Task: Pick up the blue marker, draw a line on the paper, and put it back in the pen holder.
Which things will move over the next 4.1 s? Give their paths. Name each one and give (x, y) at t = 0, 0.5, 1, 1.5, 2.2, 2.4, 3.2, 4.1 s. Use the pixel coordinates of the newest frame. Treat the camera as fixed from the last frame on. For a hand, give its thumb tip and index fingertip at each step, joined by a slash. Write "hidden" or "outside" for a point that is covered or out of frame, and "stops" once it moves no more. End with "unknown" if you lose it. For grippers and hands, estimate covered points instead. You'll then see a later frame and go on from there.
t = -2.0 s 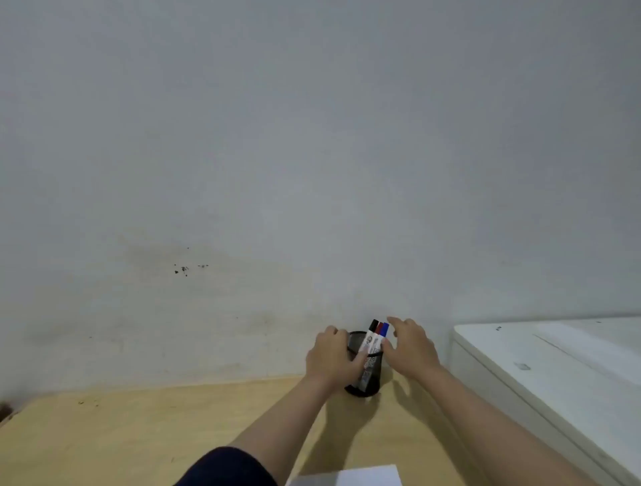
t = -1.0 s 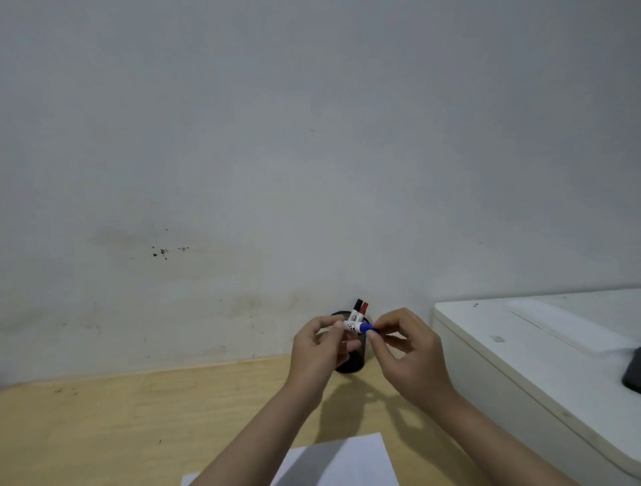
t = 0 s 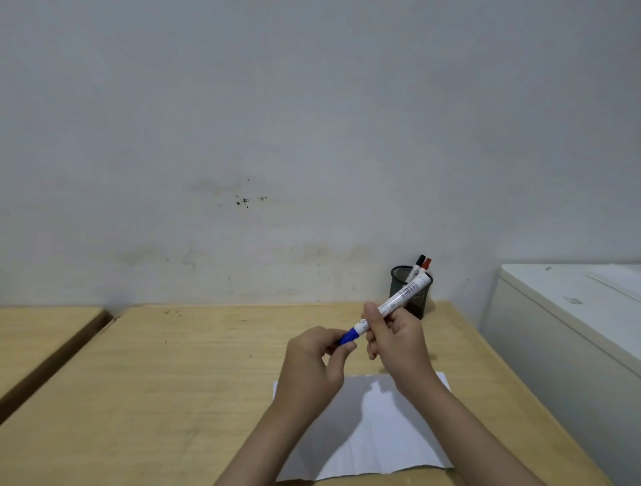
blue marker: (386, 309) (396, 307) (371, 318) (311, 359) (311, 367) (311, 370) (315, 366) (399, 351)
blue marker cap: (348, 338) (298, 347) (302, 352) (302, 352) (302, 352) (302, 352) (302, 352) (333, 332)
left hand: (350, 340)/(355, 338) (293, 342)/(300, 335) (304, 356)/(297, 340) (281, 415)/(269, 398) (277, 410)/(277, 391) (276, 410)/(278, 392) (276, 409)/(276, 400) (330, 335)/(335, 328)
right hand: (367, 302)/(364, 321) (378, 302)/(375, 320) (345, 318)/(351, 335) (281, 354)/(288, 367) (284, 370)/(293, 378) (285, 371)/(292, 380) (290, 366)/(295, 375) (369, 343)/(367, 341)

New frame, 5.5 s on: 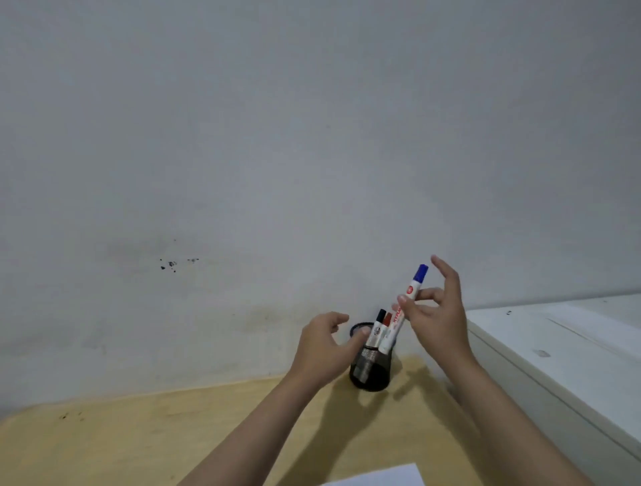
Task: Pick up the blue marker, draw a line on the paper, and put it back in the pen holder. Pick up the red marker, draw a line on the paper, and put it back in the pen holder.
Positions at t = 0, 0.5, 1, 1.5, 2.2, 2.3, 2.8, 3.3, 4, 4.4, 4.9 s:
blue marker: (403, 309) (388, 337) hidden hidden (379, 343) stops
red marker: (379, 341) (379, 341) (379, 339) (374, 326) (366, 423) (357, 438) (368, 454) (388, 455) (290, 455) (262, 482) (257, 485)
blue marker cap: (421, 273) (396, 321) hidden hidden (389, 317) stops
red marker cap: (388, 319) (388, 319) (388, 312) (382, 317) (315, 465) outside outside (212, 461) (213, 469) stops
left hand: (369, 327)/(349, 315) (378, 334)/(358, 343) (376, 334)/(356, 340) (365, 314)/(379, 340) (330, 474)/(334, 465) outside outside (213, 465)/(222, 458) outside outside outside
right hand: (401, 298)/(422, 263) (386, 328)/(395, 317) (381, 314)/(387, 323) (375, 325)/(376, 317) (346, 426)/(349, 450) (348, 430)/(347, 455) (321, 471)/outside (345, 461)/outside (231, 466)/(248, 477) outside outside

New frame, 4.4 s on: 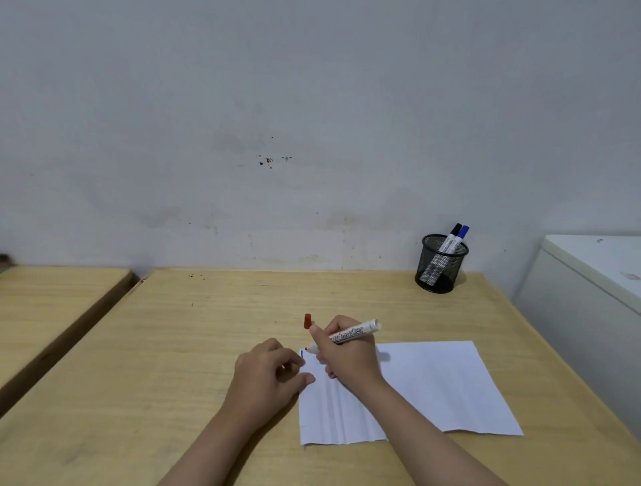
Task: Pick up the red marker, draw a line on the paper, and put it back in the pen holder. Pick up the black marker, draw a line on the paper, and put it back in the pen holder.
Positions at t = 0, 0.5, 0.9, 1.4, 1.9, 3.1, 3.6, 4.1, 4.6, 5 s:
red marker: (344, 337) (338, 339) (342, 338) (386, 318) (420, 325) (443, 281) (471, 237) (459, 246) (448, 255) (448, 255)
black marker: (441, 253) (441, 253) (441, 253) (441, 253) (441, 253) (441, 253) (441, 253) (444, 252) (440, 238) (410, 283)
red marker cap: (307, 321) (307, 321) (307, 321) (307, 321) (354, 304) (445, 246) (487, 213) (478, 219) (469, 225) (462, 230)
black marker cap: (457, 229) (457, 229) (457, 229) (457, 229) (457, 229) (457, 229) (457, 229) (459, 227) (451, 223) (412, 312)
left hand: (316, 377)/(304, 366) (309, 369)/(306, 362) (310, 373)/(303, 372) (309, 320)/(318, 301) (346, 309)/(353, 300) (430, 257)/(419, 240) (442, 241)/(432, 236) (441, 245)/(430, 239) (434, 228)/(446, 246) (416, 290)/(418, 293)
right hand: (311, 328)/(326, 346) (312, 332)/(322, 349) (316, 335)/(327, 349) (356, 304)/(354, 303) (387, 314)/(389, 314) (439, 268)/(447, 229) (476, 225)/(484, 212) (455, 224)/(462, 227) (446, 226)/(450, 219) (431, 326)/(432, 294)

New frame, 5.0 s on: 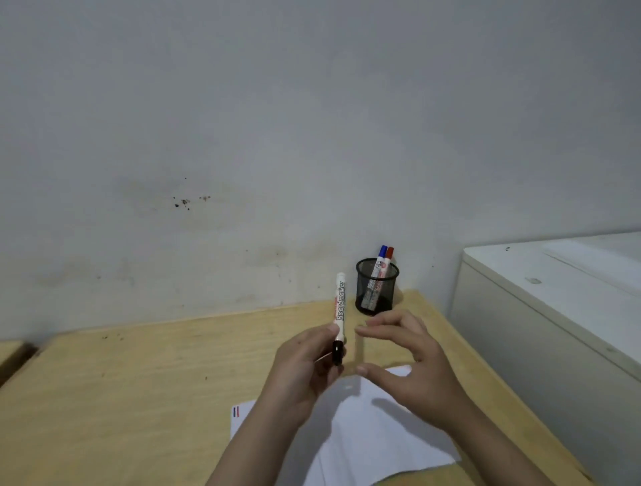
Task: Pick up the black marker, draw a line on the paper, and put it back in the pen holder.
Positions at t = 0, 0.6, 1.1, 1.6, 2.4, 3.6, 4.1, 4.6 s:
black marker: (340, 318) (344, 398) (361, 398) (387, 390) (302, 367) (277, 385) (312, 358) (352, 370)
black marker cap: (338, 353) (297, 448) (297, 433) (248, 366) (247, 379) (247, 379) (247, 379) (277, 358)
left hand: (340, 328)/(342, 331) (308, 459)/(303, 448) (289, 430)/(305, 442) (249, 373)/(257, 372) (239, 451)/(227, 434) (236, 433)/(237, 426) (241, 377)/(238, 377) (272, 357)/(275, 351)
right hand: (354, 368)/(352, 333) (326, 406)/(321, 403) (329, 410)/(318, 406) (349, 394)/(341, 393) (258, 374)/(260, 375) (248, 396)/(258, 407) (272, 345)/(284, 359) (324, 363)/(321, 357)

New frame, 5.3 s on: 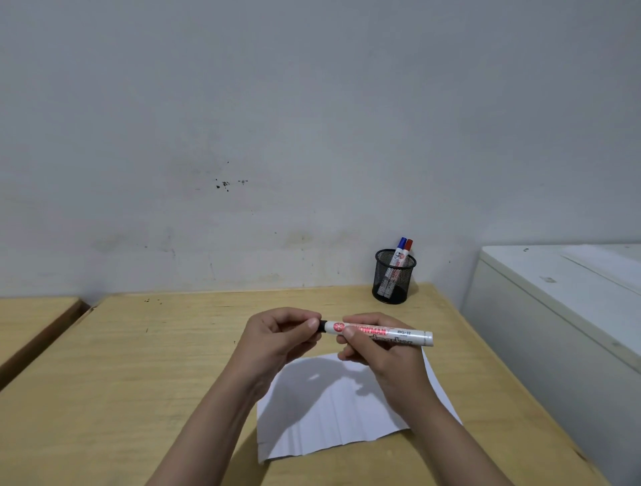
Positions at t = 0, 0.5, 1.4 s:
black marker: (375, 333) (350, 334) (431, 242)
black marker cap: (320, 326) (304, 345) (454, 217)
left hand: (315, 326)/(320, 320) (300, 343)/(303, 339) (387, 262)/(373, 250)
right hand: (344, 330)/(344, 323) (337, 336)/(335, 352) (440, 232)/(456, 209)

